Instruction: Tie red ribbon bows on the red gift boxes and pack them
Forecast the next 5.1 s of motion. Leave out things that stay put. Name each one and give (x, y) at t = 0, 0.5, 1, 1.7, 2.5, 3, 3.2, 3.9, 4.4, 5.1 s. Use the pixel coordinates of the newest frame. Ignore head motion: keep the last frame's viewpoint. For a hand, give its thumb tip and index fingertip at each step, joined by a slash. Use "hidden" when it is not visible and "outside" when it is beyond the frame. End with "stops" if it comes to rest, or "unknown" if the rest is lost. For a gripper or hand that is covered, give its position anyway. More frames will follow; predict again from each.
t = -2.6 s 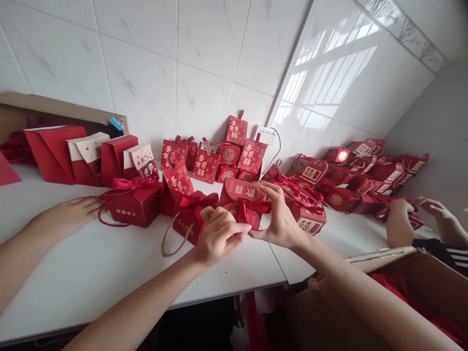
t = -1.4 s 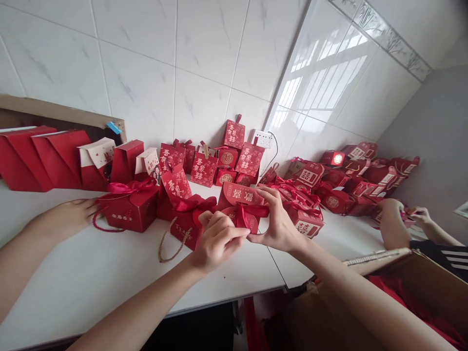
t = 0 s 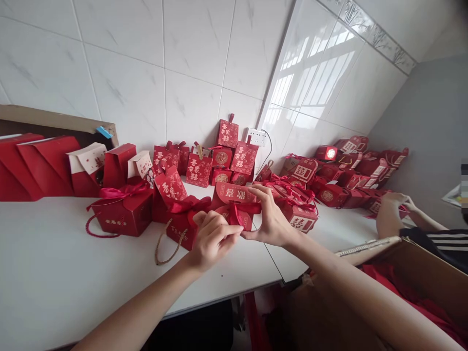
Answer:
red gift box with gold characters and ribbon bow: (233, 207) (229, 210) (231, 209) (232, 210) (235, 210) (233, 203) (232, 204) (241, 218) (244, 229) (247, 214)
left hand: (235, 229)/(239, 232) (234, 230)/(239, 233) (235, 230)/(240, 232) (234, 230)/(239, 232) (234, 229)/(239, 231) (226, 216)/(213, 195) (232, 219)/(210, 187) (240, 233)/(217, 192) (240, 246)/(232, 202) (235, 219)/(229, 214)
right hand: (234, 234)/(245, 190) (235, 236)/(244, 190) (235, 234)/(244, 191) (235, 235)/(244, 191) (234, 234)/(244, 190) (234, 230)/(244, 188) (237, 226)/(251, 182) (363, 121)/(365, 126) (253, 252)/(247, 200) (254, 236)/(253, 195)

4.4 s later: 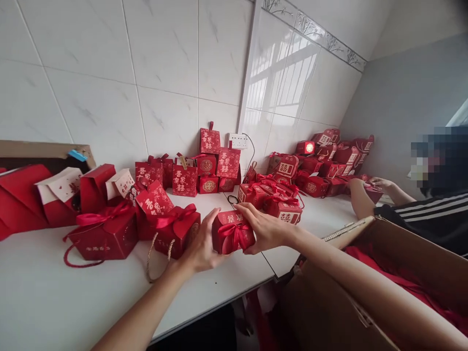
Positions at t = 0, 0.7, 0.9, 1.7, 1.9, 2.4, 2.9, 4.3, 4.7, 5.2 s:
red gift box with gold characters and ribbon bow: (233, 232) (235, 217) (232, 224) (231, 222) (231, 223) stops
left hand: (232, 249)/(218, 208) (223, 224)/(217, 220) (223, 226)/(222, 227) (233, 247)/(240, 245) (233, 249)/(241, 246) stops
right hand: (246, 252)/(233, 203) (245, 237)/(238, 198) (244, 240)/(237, 199) (242, 245)/(241, 198) stops

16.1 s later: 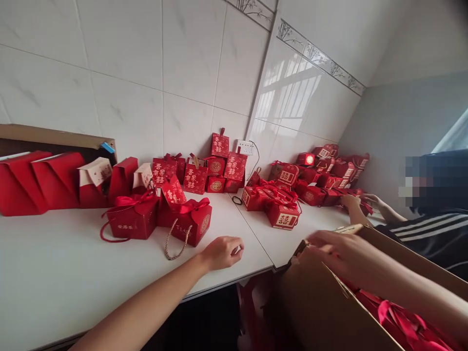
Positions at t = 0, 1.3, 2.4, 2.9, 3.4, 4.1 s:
red hexagonal gift box with bow and tan rope handle: (191, 222) (227, 226) (234, 219) (232, 220) (228, 216) (227, 217)
left hand: (239, 250)/(241, 252) (216, 207)/(226, 212) (228, 212)/(226, 205) (229, 219)/(223, 205) (227, 216)/(219, 203) (225, 215)/(218, 204)
right hand: (307, 250)/(304, 248) (251, 218)/(242, 185) (247, 210)/(248, 207) (247, 209)/(247, 208) (239, 225)/(252, 230) (244, 233)/(250, 238)

